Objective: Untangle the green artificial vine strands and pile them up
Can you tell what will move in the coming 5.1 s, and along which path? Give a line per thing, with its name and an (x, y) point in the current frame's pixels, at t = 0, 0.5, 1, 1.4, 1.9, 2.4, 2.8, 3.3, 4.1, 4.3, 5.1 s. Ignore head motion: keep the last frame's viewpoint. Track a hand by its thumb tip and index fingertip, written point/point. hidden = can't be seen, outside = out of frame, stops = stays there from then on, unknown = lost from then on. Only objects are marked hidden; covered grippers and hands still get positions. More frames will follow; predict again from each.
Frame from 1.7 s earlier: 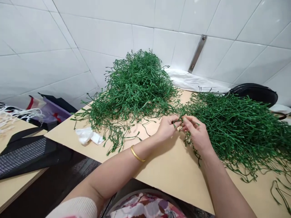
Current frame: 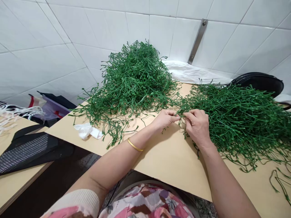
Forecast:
small bunch of green artificial vine strands: (180, 118) (177, 118) (178, 116) (177, 117) (180, 116) (179, 117) (181, 123) (178, 119) (183, 120) (180, 119) (172, 116)
left hand: (184, 118)/(176, 120) (181, 114)/(175, 117) (179, 116)/(176, 117) (179, 117)/(175, 116) (182, 117)/(180, 118) (182, 118)/(178, 120) (182, 120)/(178, 119) (183, 121)/(177, 121) (185, 124)/(180, 124) (183, 122)/(177, 122) (178, 104)/(184, 109)
right hand: (186, 117)/(184, 115) (181, 120)/(179, 119) (183, 119)/(178, 116) (183, 117)/(178, 117) (182, 114)/(181, 119) (181, 116)/(182, 124) (195, 116)/(191, 127) (182, 116)/(179, 119) (184, 118)/(189, 128) (182, 120)/(184, 126) (219, 102)/(220, 104)

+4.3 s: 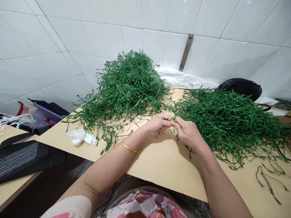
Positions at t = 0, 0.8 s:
small bunch of green artificial vine strands: (171, 122) (164, 120)
left hand: (175, 125)/(169, 125) (169, 108)/(175, 113)
right hand: (174, 123)/(176, 129) (205, 106)/(207, 107)

